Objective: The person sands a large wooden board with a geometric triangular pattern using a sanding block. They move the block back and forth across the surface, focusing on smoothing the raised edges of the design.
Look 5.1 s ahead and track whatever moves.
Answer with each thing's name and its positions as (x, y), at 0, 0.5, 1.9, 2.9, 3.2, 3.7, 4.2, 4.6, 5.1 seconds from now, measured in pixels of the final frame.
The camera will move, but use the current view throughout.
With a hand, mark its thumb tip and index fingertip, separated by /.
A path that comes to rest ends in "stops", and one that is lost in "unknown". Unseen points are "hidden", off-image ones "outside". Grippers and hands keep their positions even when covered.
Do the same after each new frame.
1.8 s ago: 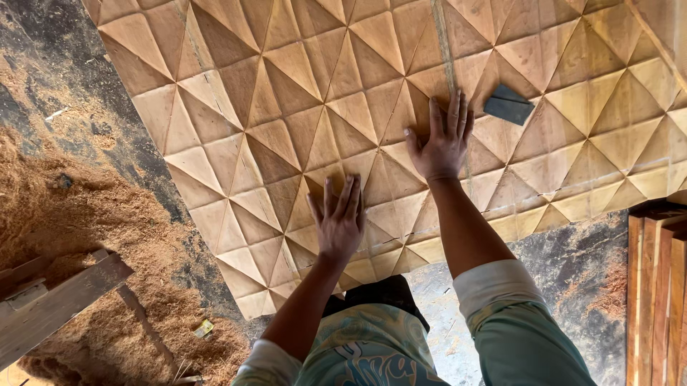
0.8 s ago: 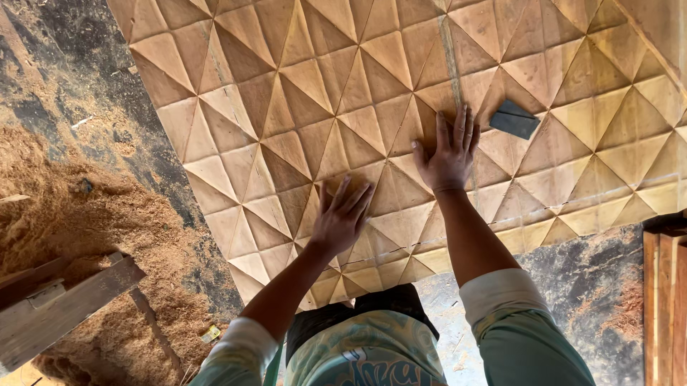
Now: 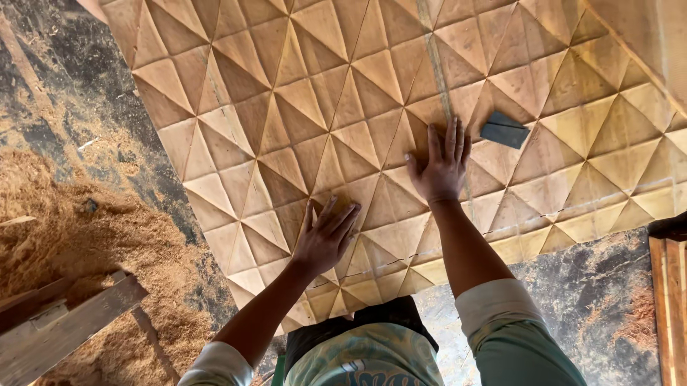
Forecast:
small reddish-brown sanding block: (347, 218) (340, 211) (361, 196) (363, 202) (363, 196) (363, 196) (360, 208) (361, 204) (358, 210)
left hand: (356, 231)/(360, 205) (350, 229)/(352, 203) (375, 212)/(364, 183) (378, 220)/(366, 190) (377, 215)/(367, 185) (378, 214)/(367, 184) (374, 226)/(364, 195) stops

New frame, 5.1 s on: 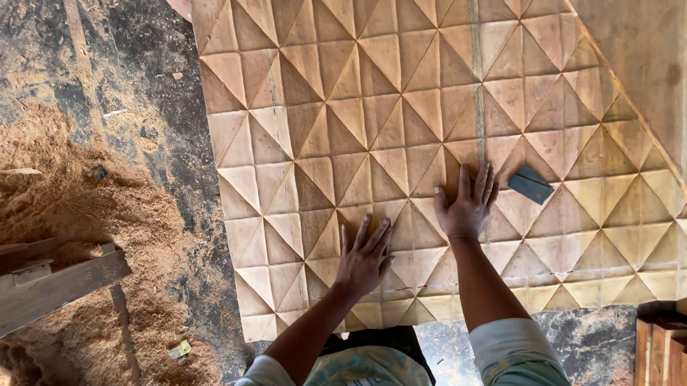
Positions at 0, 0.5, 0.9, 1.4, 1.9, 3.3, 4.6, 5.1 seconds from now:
small reddish-brown sanding block: (384, 236) (388, 236) (387, 239) (389, 237) (391, 235) (391, 232) (391, 232) (395, 222)
left hand: (394, 255)/(391, 223) (396, 255)/(393, 222) (396, 262)/(392, 229) (398, 259)/(393, 226) (402, 259)/(395, 224) (406, 256)/(396, 221) (403, 253)/(395, 220) (406, 243)/(399, 209)

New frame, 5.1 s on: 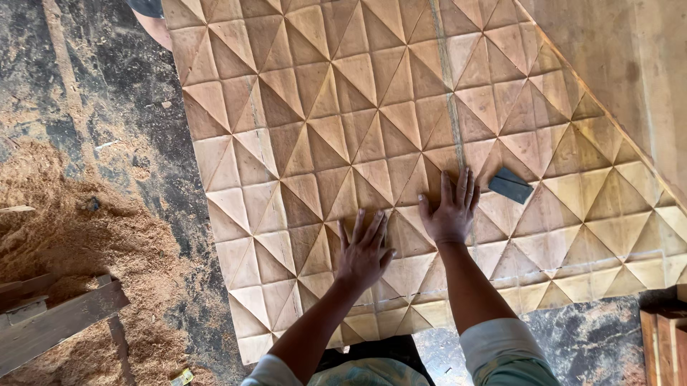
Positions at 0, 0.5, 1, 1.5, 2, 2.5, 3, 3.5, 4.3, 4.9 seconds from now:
small reddish-brown sanding block: (381, 231) (380, 244) (380, 241) (380, 241) (382, 241) (383, 235) (384, 234) (381, 242) (386, 230) (386, 233)
left hand: (394, 251)/(384, 218) (392, 262)/(382, 230) (395, 260)/(381, 225) (394, 264)/(382, 229) (395, 262)/(385, 226) (396, 262)/(382, 224) (398, 257)/(383, 219) (396, 266)/(380, 228) (401, 251)/(386, 213) (398, 256)/(386, 219)

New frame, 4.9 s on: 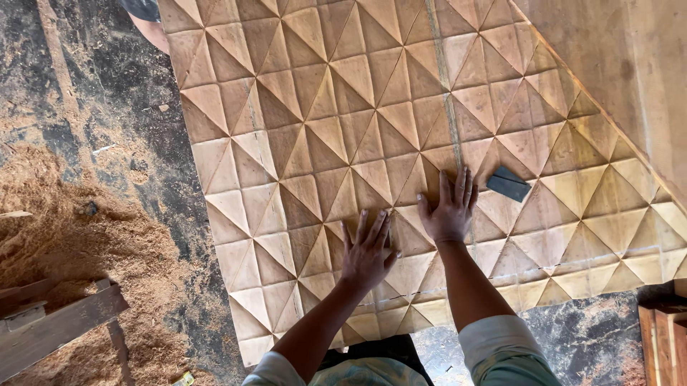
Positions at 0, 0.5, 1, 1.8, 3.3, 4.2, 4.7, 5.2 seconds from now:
small reddish-brown sanding block: (385, 229) (383, 235) (383, 237) (371, 248) (379, 235) stops
left hand: (398, 253)/(386, 216) (399, 258)/(383, 221) (399, 259)/(382, 221) (385, 270)/(371, 234) (392, 257)/(380, 221) stops

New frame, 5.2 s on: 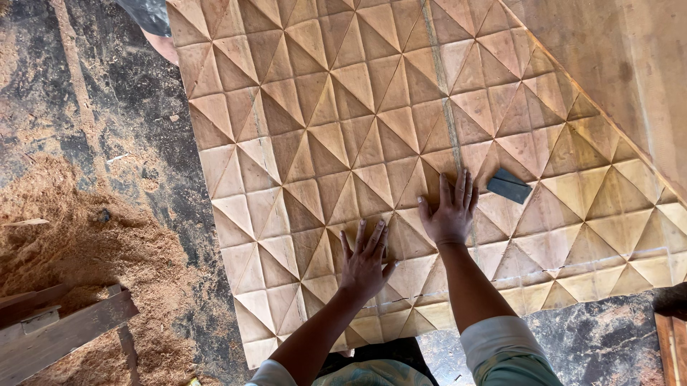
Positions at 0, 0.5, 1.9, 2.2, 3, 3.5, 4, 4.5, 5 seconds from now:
small reddish-brown sanding block: (383, 239) (382, 240) (376, 238) (376, 238) (379, 248) (372, 255) (371, 245) (372, 241) (373, 235)
left hand: (397, 262)/(384, 227) (395, 262)/(383, 227) (317, 211)/(291, 192) (318, 211)/(292, 191) (320, 216)/(294, 197) stops
right hand: (421, 196)/(443, 173) (420, 197)/(442, 173) (416, 199)/(439, 176) (407, 220)/(422, 199) (343, 274)/(372, 238) (337, 274)/(366, 239) (339, 268)/(365, 234) (341, 264)/(368, 230) (339, 257)/(367, 225)

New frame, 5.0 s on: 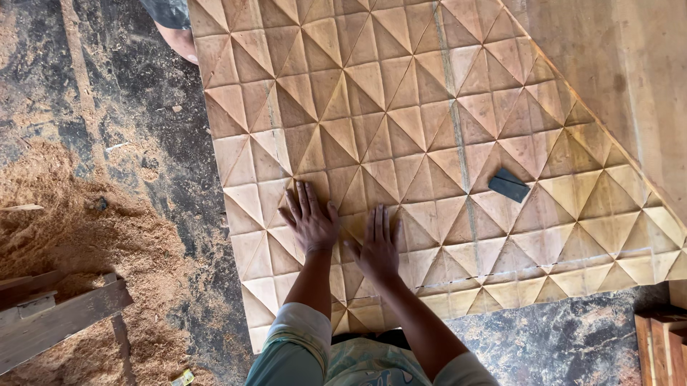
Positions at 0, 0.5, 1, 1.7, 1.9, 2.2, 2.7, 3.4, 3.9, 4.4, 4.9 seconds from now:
small reddish-brown sanding block: (379, 222) (379, 220) (375, 224) (375, 221) (378, 236) (380, 224) (381, 239) (385, 234) (390, 225) (386, 217) (384, 237)
right hand: (346, 241)/(374, 212) (347, 242)/(375, 214) (349, 252)/(372, 217) (350, 249)/(373, 217) (347, 251)/(372, 218) (349, 247)/(375, 216) (350, 251)/(379, 222) (349, 241)/(385, 215) (353, 237)/(388, 209) (355, 248)/(378, 217) (354, 257)/(375, 220)

